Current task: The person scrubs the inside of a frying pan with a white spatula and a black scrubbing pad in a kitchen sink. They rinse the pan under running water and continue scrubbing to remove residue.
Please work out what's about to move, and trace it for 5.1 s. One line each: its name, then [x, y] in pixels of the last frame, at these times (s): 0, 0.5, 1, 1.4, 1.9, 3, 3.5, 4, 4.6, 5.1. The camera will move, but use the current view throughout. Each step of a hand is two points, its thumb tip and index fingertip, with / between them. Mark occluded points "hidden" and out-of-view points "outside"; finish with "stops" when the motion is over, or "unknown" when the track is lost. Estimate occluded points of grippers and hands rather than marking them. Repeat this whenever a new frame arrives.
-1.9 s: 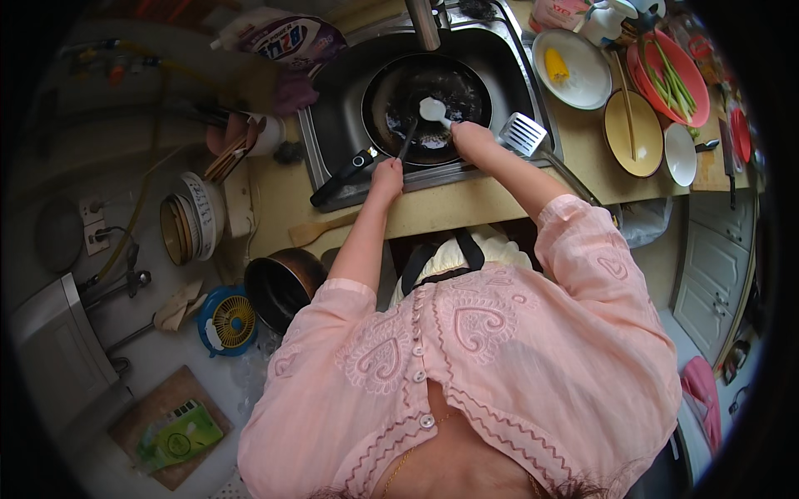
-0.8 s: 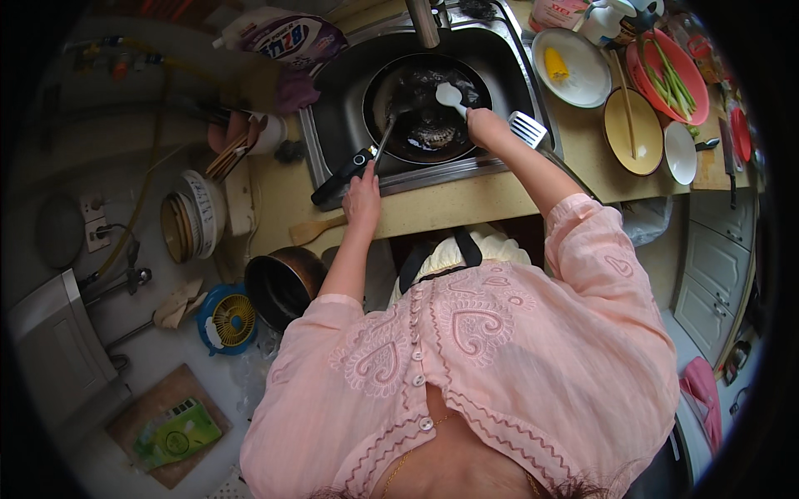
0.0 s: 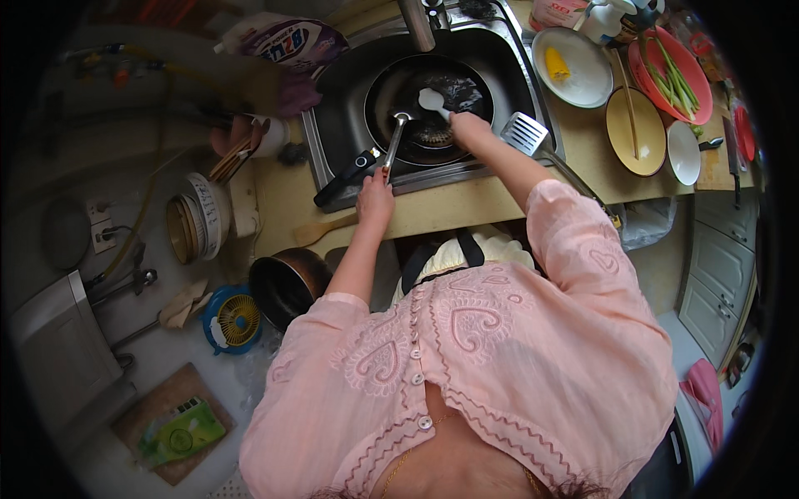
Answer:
white long-handled dish brush: [438, 107] [414, 112] [437, 111] [435, 125] [438, 107] [430, 102] [443, 101] [434, 112] [450, 106] [447, 115]
metal ladle: [393, 145] [397, 151] [397, 136] [404, 134] [405, 134] [404, 157] [397, 154] [386, 153] [382, 168] [401, 201]
left hand: [388, 189]/[379, 170] [395, 192]/[384, 175] [387, 172]/[382, 156] [399, 162]/[396, 150] [403, 170]/[398, 156] [389, 209]/[385, 187] [388, 210]/[378, 190] [391, 207]/[378, 190] [383, 214]/[387, 205] [408, 251]/[395, 239]
right hand: [450, 119]/[455, 123] [446, 137]/[437, 124] [462, 123]/[466, 131] [461, 144]/[459, 142] [463, 124]/[461, 124] [455, 116]/[448, 108] [459, 117]/[454, 113] [461, 136]/[456, 124] [472, 132]/[469, 118] [470, 138]/[467, 125]

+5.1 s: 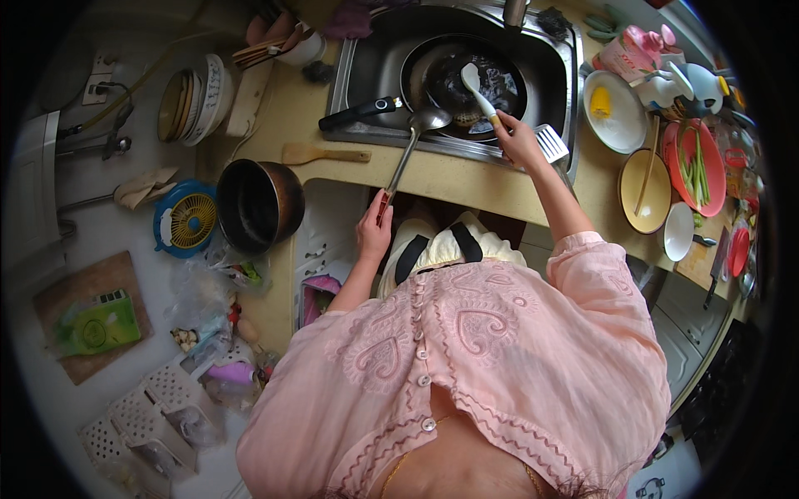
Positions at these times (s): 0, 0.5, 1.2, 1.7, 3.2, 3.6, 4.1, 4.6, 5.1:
white long-handled dish brush: [481, 97] [495, 102] [561, 127] [564, 135] [489, 97] [471, 117] [464, 104] [474, 96] [463, 92]
metal ladle: [406, 153] [443, 146] [526, 184] [562, 191] [556, 155] stops
wooden spatula: [323, 155] [323, 155] [323, 155] [323, 155] [317, 151] [298, 141] stops
left hand: [390, 207]/[381, 190] [422, 202]/[417, 186] [531, 240]/[516, 221] [577, 244]/[560, 225] [370, 153]/[360, 149] [348, 135]/[342, 122] [360, 133]/[360, 122] [360, 133]/[359, 124] [371, 149]/[367, 137]
right hand: [495, 125]/[494, 115] [497, 142]/[505, 135] [569, 172]/[571, 166] [579, 181]/[579, 171] [503, 134]/[508, 130] [493, 147]/[489, 138] [476, 130]/[475, 129] [488, 126]/[488, 123] [477, 116]/[477, 115]

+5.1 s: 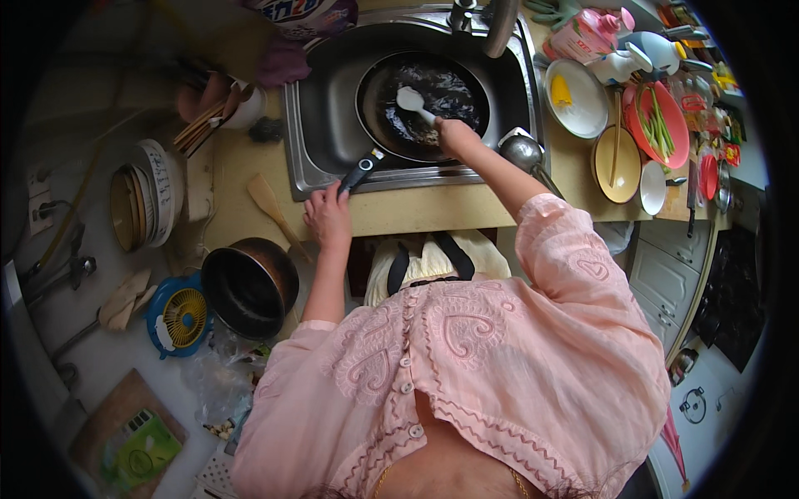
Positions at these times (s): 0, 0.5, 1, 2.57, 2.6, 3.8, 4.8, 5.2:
white long-handled dish brush: [419, 109] [417, 92] [391, 76] [448, 71] [460, 75] [423, 89] [407, 128] [382, 109]
left hand: [345, 195]/[337, 184] [372, 208]/[357, 190] [374, 211]/[362, 194] [376, 218]/[360, 198] [376, 217]/[360, 197] [381, 217]/[367, 198] [384, 216]/[369, 194] [387, 218]/[371, 198]
right hand: [440, 131]/[438, 129] [435, 112]/[431, 107] [408, 100]/[407, 99] [468, 92]/[470, 90] [476, 96]/[477, 94] [437, 108]/[439, 110] [439, 147]/[431, 143] [412, 131]/[406, 132]

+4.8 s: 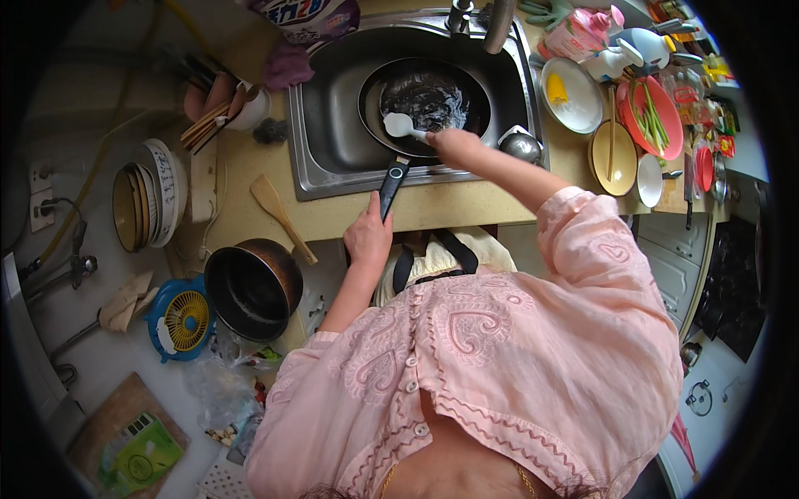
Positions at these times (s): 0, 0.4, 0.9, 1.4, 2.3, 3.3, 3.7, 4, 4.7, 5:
black frying pan: [424, 109] [424, 108] [426, 109] [432, 109] [430, 109] [387, 96] [391, 94] [389, 94] [386, 87] [386, 86]
white long-handled dish brush: [411, 130] [386, 111] [455, 95] [471, 133] [465, 107] [410, 139] [405, 141] [421, 138] [410, 141] [430, 132]
left hand: [389, 215]/[374, 193] [392, 217]/[376, 198] [393, 216]/[377, 196] [393, 215]/[379, 191] [399, 198]/[405, 203] [388, 218]/[379, 217] [389, 217]/[380, 215] stops
right hand: [442, 147]/[434, 144] [416, 132]/[410, 133] [473, 116]/[470, 115] [496, 147]/[488, 146] [488, 125]/[481, 121] [445, 151]/[435, 147] [439, 155]/[430, 152] [451, 156]/[444, 154] [440, 165]/[432, 160] [455, 158]/[448, 154]

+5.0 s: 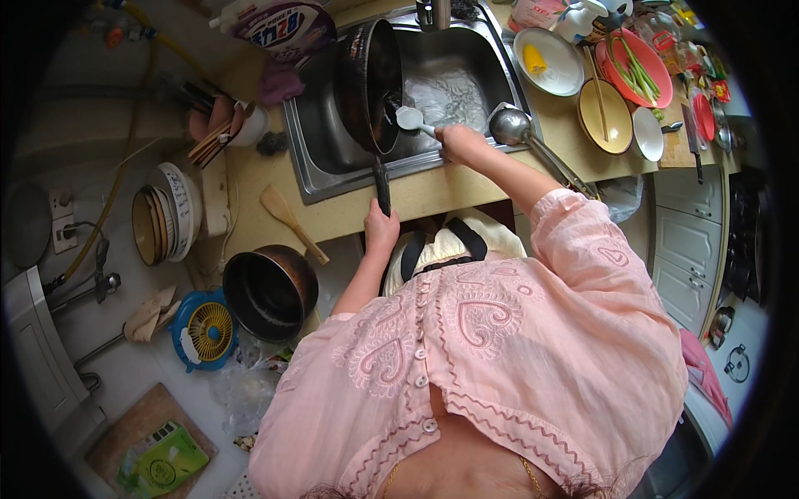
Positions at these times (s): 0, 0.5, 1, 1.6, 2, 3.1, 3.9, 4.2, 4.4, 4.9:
black frying pan: [370, 87] [377, 94] [365, 94] [361, 95] [359, 96] [385, 101] stops
white long-handled dish brush: [419, 124] [413, 136] [397, 111] [411, 105] [422, 105] [374, 22] [370, 30] [372, 35] stops
left hand: [393, 209]/[382, 205] [397, 219]/[386, 214] [394, 217]/[384, 213] [397, 217]/[385, 212] [398, 216]/[386, 212] [443, 204]/[438, 207] [440, 201]/[435, 206] stops
right hand: [447, 144]/[441, 142] [439, 151]/[432, 150] [414, 129]/[416, 131] [435, 119]/[435, 122] [454, 126]/[450, 120] [429, 17]/[434, 17] [434, 23]/[435, 26] stops

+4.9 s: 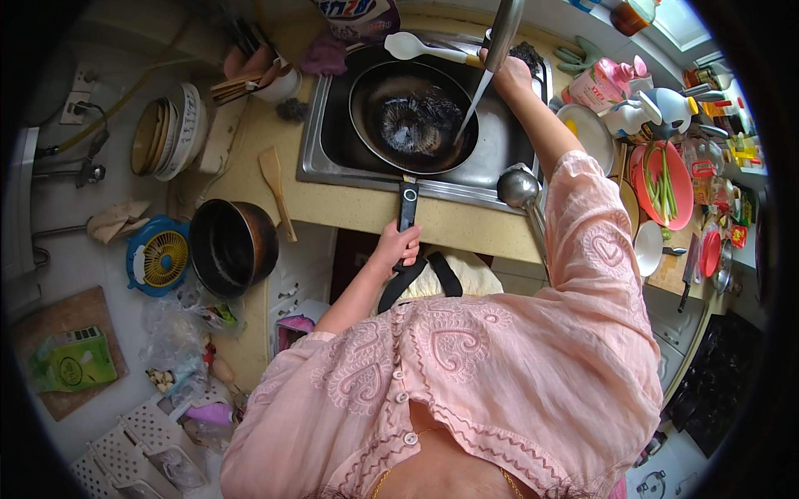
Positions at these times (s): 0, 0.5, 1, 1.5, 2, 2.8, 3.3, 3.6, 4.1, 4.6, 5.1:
white long-handled dish brush: [431, 51] [431, 51] [432, 51] [431, 51] [430, 52] [432, 54] [431, 54] [431, 54] [430, 55] [430, 54] [434, 34]

